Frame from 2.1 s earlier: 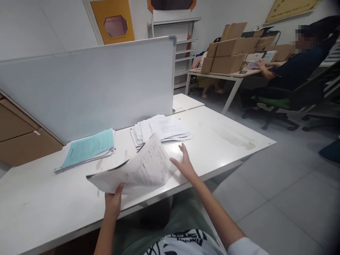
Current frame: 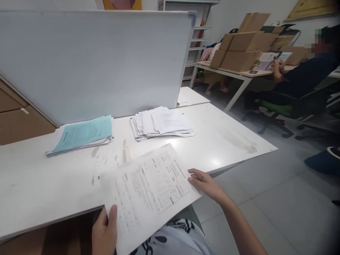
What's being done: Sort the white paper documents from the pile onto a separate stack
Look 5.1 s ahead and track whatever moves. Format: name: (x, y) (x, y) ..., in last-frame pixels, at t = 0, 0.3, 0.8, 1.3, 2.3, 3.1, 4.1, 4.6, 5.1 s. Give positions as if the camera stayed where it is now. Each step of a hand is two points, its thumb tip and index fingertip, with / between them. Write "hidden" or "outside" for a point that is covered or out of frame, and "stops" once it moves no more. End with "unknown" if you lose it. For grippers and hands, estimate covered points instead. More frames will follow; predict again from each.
off-white printed form: (149, 190) (146, 192) (145, 195) (145, 194) (145, 192) (145, 195) (147, 174) (139, 212) (63, 160)
left hand: (114, 205)/(113, 206) (109, 202)/(111, 213) (106, 204)/(108, 213) (105, 202)/(106, 213) (106, 202)/(106, 213) (107, 201)/(107, 213) (132, 173)/(131, 160) (108, 168)/(103, 152) (87, 176)/(85, 174)
right hand: (187, 177)/(185, 177) (180, 178)/(178, 178) (179, 187)/(177, 187) (178, 184)/(177, 185) (177, 185)/(177, 186) (177, 187)/(176, 188) (173, 174)/(172, 176) (174, 193)/(170, 198) (129, 142)/(131, 143)

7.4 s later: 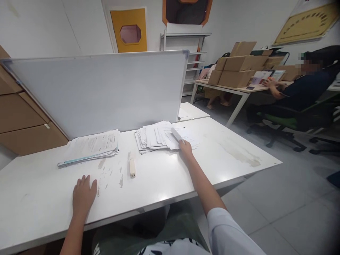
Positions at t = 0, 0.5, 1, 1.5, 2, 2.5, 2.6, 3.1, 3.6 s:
small white printed document: (181, 135) (144, 183) (144, 187) (142, 189) (147, 193) (145, 193) (144, 192) (140, 190) (146, 176)
left hand: (93, 180)/(88, 177) (135, 191)/(137, 185) (129, 200)/(127, 195) (123, 195)/(117, 188) (117, 200)/(113, 190) (116, 196)/(117, 190) (117, 193)/(117, 188) (120, 188)/(119, 185) (139, 177)/(136, 165)
right hand: (180, 139)/(178, 139) (138, 225)/(138, 192) (163, 185)/(171, 161) (164, 181)/(161, 183) (167, 190)/(165, 183) (167, 189)/(165, 180) (167, 187)/(164, 179) (167, 186)/(163, 177) (165, 178)/(162, 171)

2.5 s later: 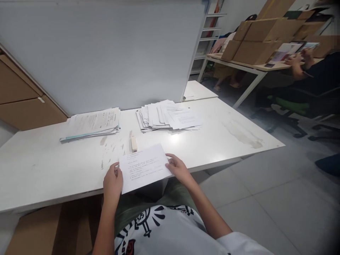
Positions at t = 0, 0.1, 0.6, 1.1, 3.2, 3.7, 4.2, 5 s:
small white printed document: (144, 168) (144, 167) (140, 165) (146, 154) (102, 132) stops
left hand: (118, 169)/(119, 164) (118, 167)/(119, 163) (121, 162)/(120, 160) (139, 154)/(136, 143) unknown
right hand: (167, 164)/(164, 156) (167, 163)/(164, 155) (166, 162)/(163, 154) (165, 155)/(162, 149) unknown

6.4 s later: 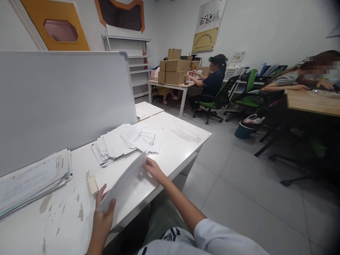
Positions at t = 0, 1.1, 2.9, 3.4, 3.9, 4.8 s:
white document with short paragraphs: (125, 186) (108, 208) (125, 162) (81, 172) (30, 184) (31, 187)
white sheet with diagram: (148, 139) (148, 139) (148, 139) (148, 139) (144, 138) (160, 153)
left hand: (114, 194)/(105, 184) (89, 224)/(82, 218) (107, 170)/(106, 166) unknown
right hand: (142, 165)/(139, 162) (137, 190)/(134, 187) (149, 162)/(149, 159) (147, 168)/(145, 156) (147, 153)/(146, 146) (157, 171)/(157, 161)

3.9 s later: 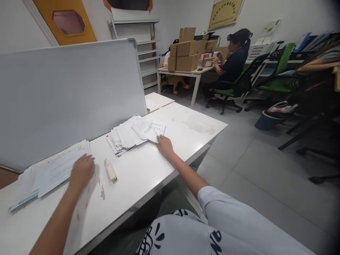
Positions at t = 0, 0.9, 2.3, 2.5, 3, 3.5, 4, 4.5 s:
white sheet with dense text: hidden (146, 158) (143, 163) (142, 162) (160, 135) stops
white document with dark line: hidden (141, 178) hidden hidden (130, 177) (142, 172) (137, 174) (134, 173)
white sheet with diagram: (155, 130) (171, 144) (165, 133) (165, 133) hidden hidden hidden hidden
left hand: (103, 161)/(104, 159) (133, 162)/(132, 161) (121, 179)/(122, 183) (127, 180)/(124, 181) (112, 185)/(109, 182) (127, 179)/(124, 177) (127, 181)/(123, 181) (126, 180)/(122, 180)
right hand: (158, 144)/(157, 137) (169, 161)/(168, 153) (159, 149)/(157, 150) (159, 149)/(157, 149) (176, 135)/(175, 131) (166, 152)/(158, 148) (157, 161)/(154, 159) (156, 163)/(156, 164)

